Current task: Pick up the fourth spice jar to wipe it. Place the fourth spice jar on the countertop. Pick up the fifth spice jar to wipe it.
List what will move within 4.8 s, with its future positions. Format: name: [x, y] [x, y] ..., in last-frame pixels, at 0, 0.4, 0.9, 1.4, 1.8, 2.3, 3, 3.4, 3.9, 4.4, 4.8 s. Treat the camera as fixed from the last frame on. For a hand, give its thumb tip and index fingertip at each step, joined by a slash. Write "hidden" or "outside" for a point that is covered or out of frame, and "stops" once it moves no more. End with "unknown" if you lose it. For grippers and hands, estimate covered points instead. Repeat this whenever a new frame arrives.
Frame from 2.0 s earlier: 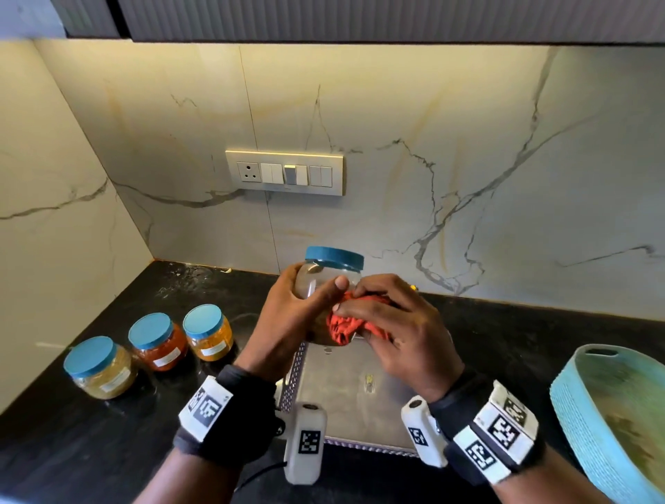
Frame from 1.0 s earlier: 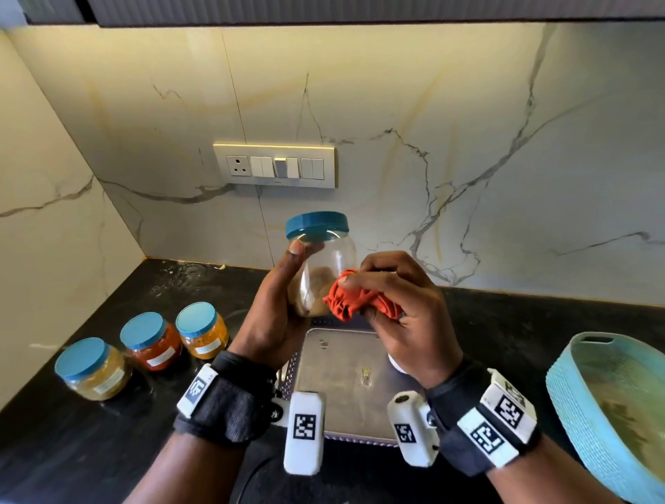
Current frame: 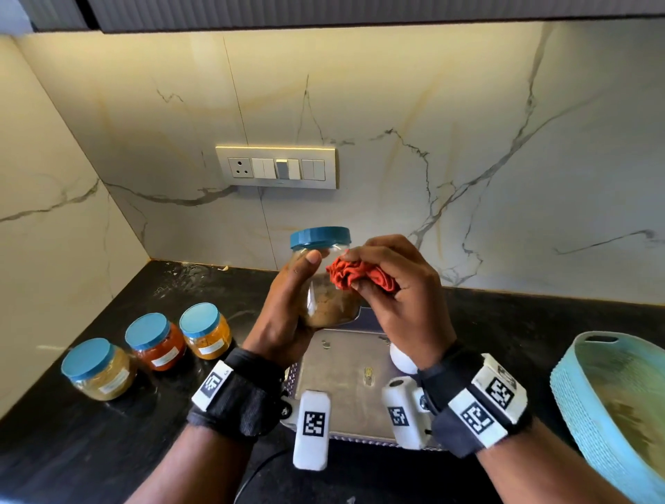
blue-lidded jar of brown spice: [325, 277] [317, 274] [324, 280] [308, 302] [268, 304] [189, 382] [147, 384] [145, 388] [136, 389] stops
blue-lidded jar of white salt: [403, 357] [403, 357] [403, 357] [403, 357] [403, 357] [403, 357] [403, 357] [403, 357] [403, 357] [403, 357] [438, 338]
crumpled red cloth: [359, 274] [363, 282] [380, 272] [344, 294] [327, 325] [249, 369] [239, 373] [242, 371] [278, 376] [479, 376] [521, 370]
left hand: [318, 252]/[337, 248] [310, 254]/[330, 250] [327, 255]/[342, 252] [315, 269]/[312, 261] [263, 276]/[263, 267] [185, 364]/[174, 349] [146, 385]/[120, 365] [145, 389]/[114, 359] [145, 367]/[160, 369] [388, 357]/[381, 323] [426, 363]/[405, 315]
right hand: [356, 280]/[350, 254] [359, 290]/[354, 266] [367, 277]/[368, 256] [335, 301]/[332, 275] [315, 325]/[314, 307] [238, 372]/[236, 354] [229, 375]/[230, 359] [233, 374]/[235, 356] [269, 377]/[269, 361] [464, 378]/[473, 354] [505, 372]/[517, 351]

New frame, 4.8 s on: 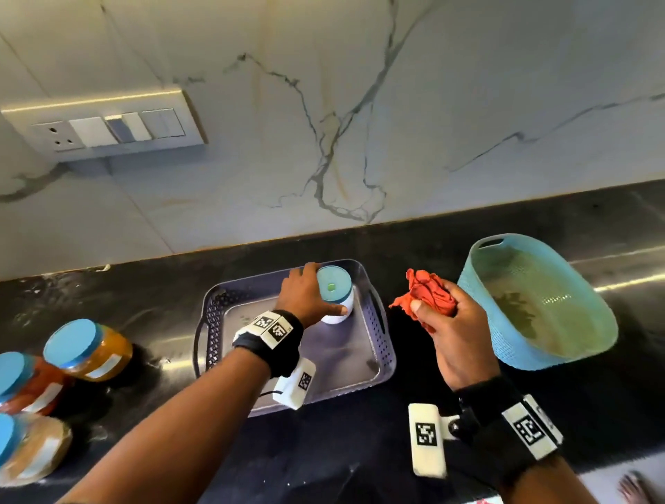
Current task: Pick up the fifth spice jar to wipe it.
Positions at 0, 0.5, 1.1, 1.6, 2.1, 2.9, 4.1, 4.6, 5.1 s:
blue-lidded jar of white salt: [335, 294] [301, 302] [245, 327] [229, 324] [245, 322] [231, 315] [225, 307] stops
crumpled red cloth: [425, 295] [395, 272] [296, 275] [229, 312] [243, 290] [247, 293] [258, 319] [228, 276] [270, 299]
left hand: [346, 310]/[319, 268] [315, 318]/[291, 280] [263, 344]/[235, 292] [255, 337]/[234, 285] [273, 340]/[245, 280] [259, 339]/[229, 278] [258, 330]/[224, 273] [260, 328]/[229, 268] [260, 331]/[226, 274]
right hand: [412, 302]/[419, 278] [388, 276]/[388, 256] [303, 266]/[294, 252] [231, 308]/[216, 289] [246, 295]/[233, 279] [258, 300]/[243, 290] [265, 318]/[251, 310] [235, 276]/[221, 263] [276, 297]/[264, 292]

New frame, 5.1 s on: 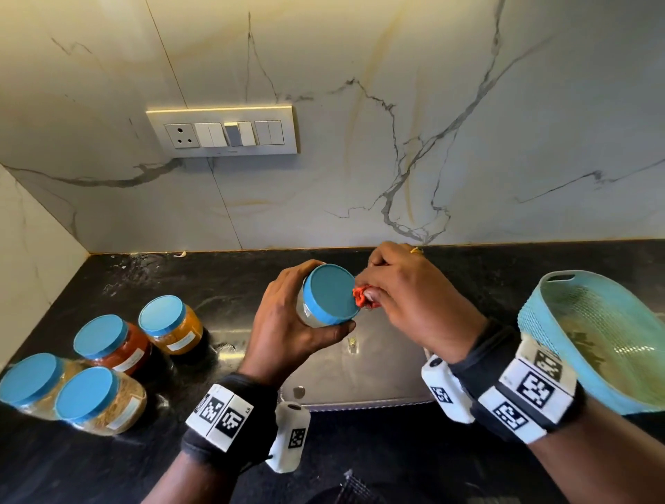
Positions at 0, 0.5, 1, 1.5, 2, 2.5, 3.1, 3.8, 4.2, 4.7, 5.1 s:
blue-lidded jar of white salt: [327, 298] [313, 293] [326, 297] [334, 308] [342, 307] [341, 312] [325, 311] [323, 306] [310, 293] [317, 294] [319, 289]
crumpled red cloth: [363, 297] [328, 308] [348, 287] [347, 281] [351, 275] [364, 293] [392, 269] [363, 271] [319, 314] [333, 323] [340, 312]
left hand: [354, 325]/[324, 269] [347, 320]/[321, 266] [355, 323]/[325, 266] [364, 334]/[338, 277] [369, 334]/[345, 274] [368, 341]/[341, 278] [346, 322]/[324, 268] [324, 269]/[337, 278] [308, 250]/[327, 271] [311, 250]/[328, 269] [302, 250]/[339, 273]
right hand: [368, 296]/[357, 290] [338, 307]/[324, 298] [354, 292]/[339, 275] [348, 284]/[336, 272] [351, 281]/[340, 268] [368, 294]/[353, 286] [384, 271]/[377, 253] [356, 277]/[354, 244] [341, 321]/[311, 307] [348, 335]/[330, 317] [354, 320]/[337, 310]

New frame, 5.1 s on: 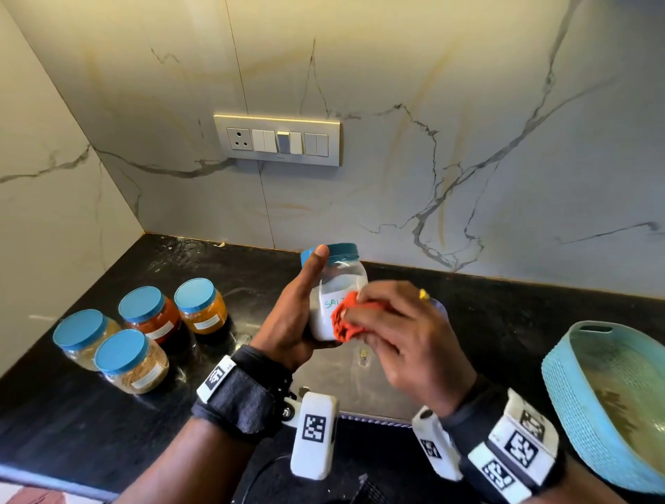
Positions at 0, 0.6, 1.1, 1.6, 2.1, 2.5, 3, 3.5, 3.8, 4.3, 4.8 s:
blue-lidded jar of white salt: [336, 292] [345, 289] [339, 276] [335, 271] [335, 273] [336, 267] [330, 261] [338, 270] [333, 264] stops
crumpled red cloth: [351, 316] [371, 292] [361, 299] [350, 301] [351, 305] [368, 282] [374, 279] [366, 259] [348, 295] [355, 292] [367, 286]
left hand: [326, 252]/[358, 281] [330, 249]/[366, 269] [344, 249]/[357, 256] [333, 234]/[343, 252] [330, 236]/[345, 254] [332, 233]/[353, 249] [318, 231]/[352, 242] [339, 244]/[350, 250] [332, 234]/[342, 244] [325, 231]/[339, 243] [325, 237]/[346, 248]
right hand: [363, 326]/[349, 313] [378, 298]/[367, 283] [368, 308]/[358, 288] [363, 311]/[348, 296] [363, 313]/[349, 298] [373, 290]/[365, 271] [373, 285]/[368, 265] [366, 262]/[358, 242] [361, 300]/[343, 285] [365, 296]/[352, 282] [372, 290]/[361, 272]

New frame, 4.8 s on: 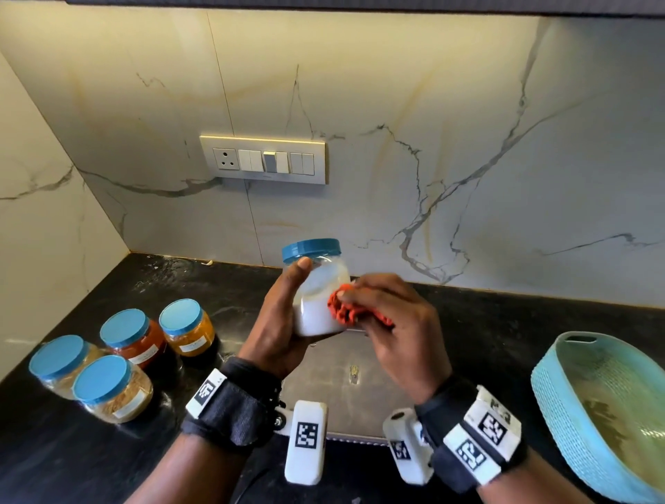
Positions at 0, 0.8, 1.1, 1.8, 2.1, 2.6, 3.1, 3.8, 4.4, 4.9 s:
blue-lidded jar of white salt: [318, 287] [337, 302] [330, 293] [336, 292] [324, 286] [313, 271] [331, 293] [320, 283] [316, 276] [333, 293]
crumpled red cloth: [353, 307] [350, 300] [343, 321] [372, 273] [348, 324] [359, 308] [359, 276] [346, 320] [362, 305] [369, 273]
left hand: [310, 259]/[333, 267] [336, 275]/[346, 281] [327, 265]/[341, 272] [328, 264]/[347, 265] [310, 256]/[332, 268] [288, 249]/[328, 257] [331, 264]/[342, 268] [307, 251]/[338, 266] [294, 251]/[336, 259] [336, 265]/[353, 266]
right hand: [358, 310]/[347, 293] [364, 302]/[346, 289] [358, 329]/[340, 312] [372, 275]/[366, 255] [362, 328]/[345, 315] [363, 313]/[354, 293] [366, 275]/[354, 257] [356, 323]/[338, 312] [359, 311]/[352, 293] [362, 278]/[355, 256]

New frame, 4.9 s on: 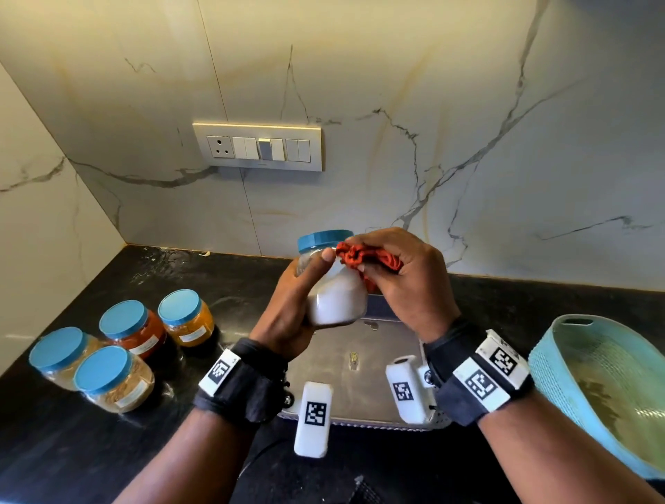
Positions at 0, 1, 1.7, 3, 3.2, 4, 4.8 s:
blue-lidded jar of white salt: [331, 279] [325, 271] [330, 275] [338, 264] [338, 265] [346, 297] [218, 328]
crumpled red cloth: [367, 258] [363, 261] [339, 285] [358, 283] [388, 269] [392, 292] [273, 360]
left hand: [334, 251]/[351, 252] [306, 247]/[343, 249] [326, 250]/[342, 257] [325, 242]/[350, 248] [327, 242]/[350, 245] [364, 295]/[346, 263] [233, 310]/[205, 291]
right hand: [360, 263]/[353, 241] [359, 265]/[350, 245] [355, 289]/[335, 262] [368, 292]/[355, 273] [374, 269]/[376, 256] [381, 289]/[379, 266] [277, 370]/[254, 352]

